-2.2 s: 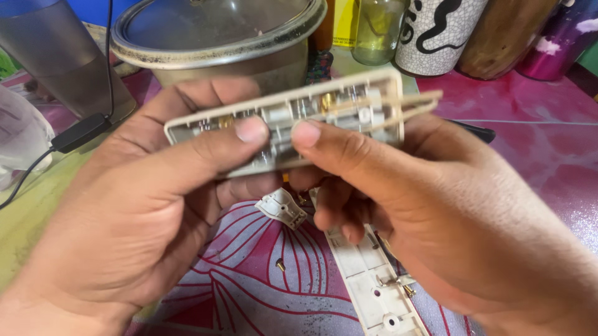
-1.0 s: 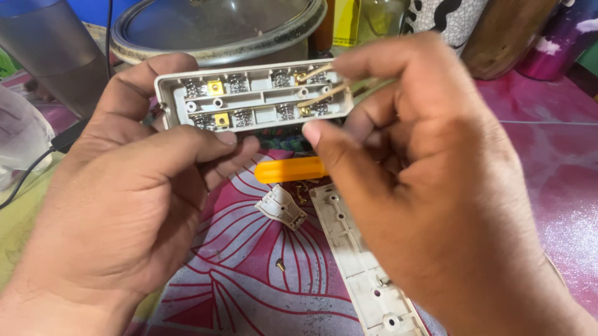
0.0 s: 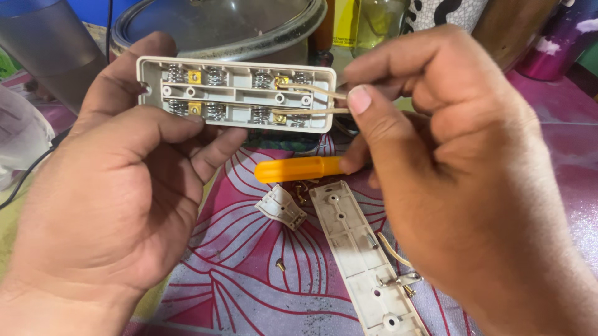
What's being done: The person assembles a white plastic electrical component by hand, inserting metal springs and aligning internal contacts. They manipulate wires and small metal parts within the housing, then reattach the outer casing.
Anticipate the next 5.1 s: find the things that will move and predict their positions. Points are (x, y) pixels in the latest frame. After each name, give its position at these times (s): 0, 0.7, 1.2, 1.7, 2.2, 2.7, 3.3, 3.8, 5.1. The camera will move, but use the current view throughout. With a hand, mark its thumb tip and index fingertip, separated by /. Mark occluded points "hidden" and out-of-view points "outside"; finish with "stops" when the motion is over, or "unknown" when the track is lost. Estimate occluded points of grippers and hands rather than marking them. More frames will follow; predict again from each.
white socket housing with springs and wires: (236, 94) (226, 95) (227, 90) (224, 86) (271, 94) (301, 99) (291, 94) (277, 98) (324, 90)
left hand: (174, 124)/(161, 45) (168, 118)/(158, 37) (158, 110)/(146, 25) (155, 110)/(135, 17) (214, 120)/(190, 47) (225, 128)/(209, 66) (193, 101)/(207, 67) (181, 96)/(200, 68) (276, 254)/(347, 225)
right hand: (352, 101)/(354, 85) (346, 110)/(334, 99) (352, 121)/(340, 116) (350, 112)/(317, 82) (387, 101)/(359, 71) (406, 91)/(379, 58) (397, 85)/(368, 50) (394, 92)/(361, 60) (420, 78)/(400, 52)

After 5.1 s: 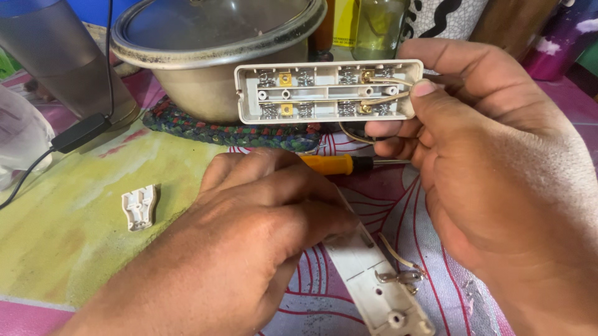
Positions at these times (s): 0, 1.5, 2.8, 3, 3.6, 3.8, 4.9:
white socket housing with springs and wires: (328, 91) (329, 93) (329, 88) (325, 94) (322, 97) (323, 97) (305, 104)
long white plastic cover plate: (364, 264) (365, 265) (335, 139) (303, 150) (295, 97) (289, 97) (286, 94)
left hand: (279, 256)/(349, 227) (346, 297)/(346, 241) (269, 148)/(267, 92) (265, 133)/(253, 75) (212, 107)/(203, 68) (213, 106)/(203, 64) (187, 102)/(193, 68)
right hand: (424, 82)/(404, 56) (421, 80)/(401, 54) (427, 85)/(413, 60) (418, 75)/(390, 52) (418, 86)/(394, 60) (421, 85)/(395, 59) (408, 95)/(380, 57)

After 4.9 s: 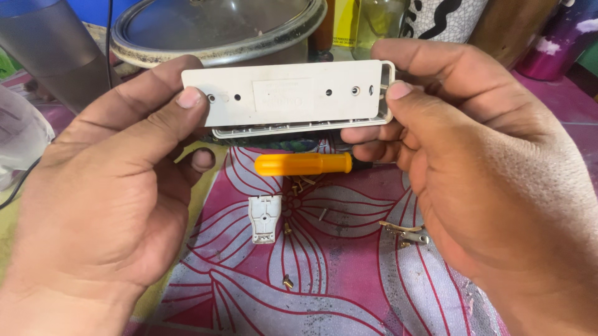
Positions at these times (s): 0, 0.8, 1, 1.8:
white socket housing with springs and wires: (302, 103) (306, 100) (313, 95) (304, 94)
long white plastic cover plate: (282, 93) (266, 53) (288, 64) (162, 73)
left hand: (184, 102)/(190, 68) (187, 110)/(206, 89) (199, 122)/(207, 114) (255, 143)/(262, 118)
right hand: (404, 93)/(376, 55) (405, 86)/(375, 59) (411, 84)/(383, 58) (416, 49)/(394, 60)

